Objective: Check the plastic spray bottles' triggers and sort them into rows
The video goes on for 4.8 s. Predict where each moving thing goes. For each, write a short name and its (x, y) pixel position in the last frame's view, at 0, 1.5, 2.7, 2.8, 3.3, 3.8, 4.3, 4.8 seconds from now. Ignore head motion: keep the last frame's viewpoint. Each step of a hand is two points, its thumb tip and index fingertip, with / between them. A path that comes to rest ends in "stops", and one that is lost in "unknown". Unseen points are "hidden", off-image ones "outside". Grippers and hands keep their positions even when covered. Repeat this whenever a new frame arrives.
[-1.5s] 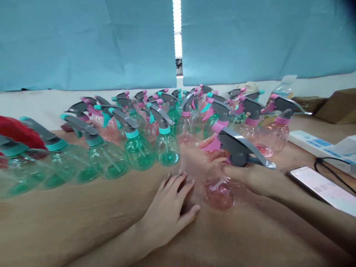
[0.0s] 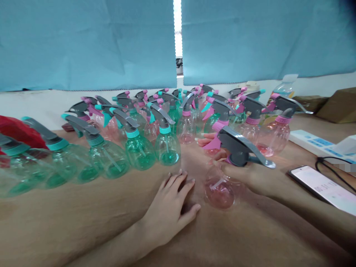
light pink spray bottle: (227, 172) hidden (210, 158) (204, 152) (194, 138) stops
darker pink spray bottle: (219, 129) (219, 129) (219, 129) (219, 129) (219, 129) (219, 129) (218, 131) (241, 161)
left hand: (198, 207)/(195, 184) (197, 204)/(194, 183) (190, 209)/(189, 189) (189, 210)/(189, 189) (189, 212)/(189, 190) (188, 210)/(189, 190) (199, 205)/(205, 190) (229, 194)/(217, 164)

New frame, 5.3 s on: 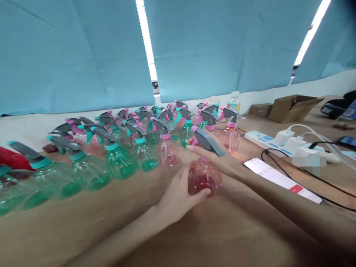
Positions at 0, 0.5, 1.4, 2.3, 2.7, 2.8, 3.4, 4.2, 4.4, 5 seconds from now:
darker pink spray bottle: (204, 168) (199, 170) (197, 168) (197, 169) (195, 168) (196, 169) (195, 168) (196, 169) (197, 170) (190, 166)
left hand: (206, 190)/(195, 163) (181, 202)/(178, 176) (183, 206)/(182, 182) stops
right hand: (191, 148)/(192, 144) (187, 150)/(182, 149) (188, 160)/(189, 159) (187, 162)/(186, 155) (186, 159)/(185, 151) (188, 159)/(187, 155) (188, 156)/(188, 156) (188, 158)/(186, 152) (190, 160)/(189, 154) (185, 158)/(185, 157)

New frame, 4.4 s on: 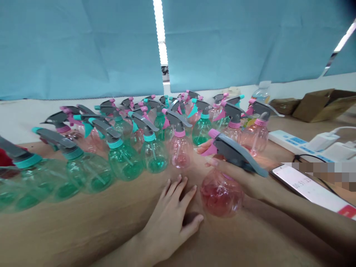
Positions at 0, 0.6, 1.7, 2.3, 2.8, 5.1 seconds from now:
right hand: (213, 165)/(210, 156) (209, 164)/(207, 161) (206, 158)/(205, 158) (208, 156)/(211, 161) (210, 166)/(208, 161) (210, 167)/(207, 167)

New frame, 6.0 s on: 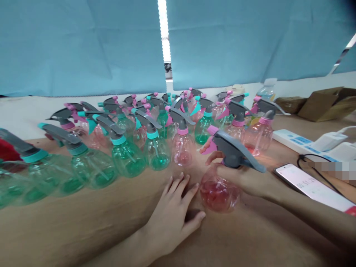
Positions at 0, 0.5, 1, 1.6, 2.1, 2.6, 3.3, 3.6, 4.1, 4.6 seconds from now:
darker pink spray bottle: hidden hidden (225, 177) (224, 178) (223, 166) (211, 141) (209, 135) stops
pale pink spray bottle: (236, 131) (236, 131) (236, 131) (236, 131) (236, 131) (236, 131) (236, 131) (234, 130) (245, 142) (262, 184)
left hand: (203, 216)/(198, 188) (202, 213)/(198, 187) (203, 213)/(198, 187) (203, 212)/(198, 186) (203, 212)/(197, 187) (200, 212)/(198, 189) (220, 197)/(217, 178) (229, 195)/(229, 180) (231, 204)/(236, 189) (211, 204)/(214, 190)

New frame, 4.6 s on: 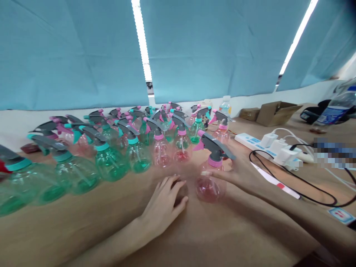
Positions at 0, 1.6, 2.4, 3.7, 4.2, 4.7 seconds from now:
pale pink spray bottle: (212, 172) hidden (191, 166) (195, 168) stops
left hand: (184, 197)/(186, 185) (179, 202)/(178, 185) stops

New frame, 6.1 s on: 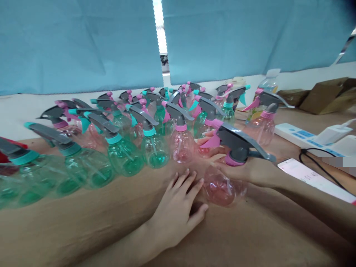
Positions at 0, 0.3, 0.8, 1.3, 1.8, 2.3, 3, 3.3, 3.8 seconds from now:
right hand: (214, 163)/(215, 159) (216, 162)/(218, 164) (220, 163)/(223, 166) (216, 162)/(214, 160) (216, 162)/(218, 163) (216, 162)/(218, 165) (217, 162)/(217, 161) (216, 161)/(226, 166) (216, 162)/(218, 164)

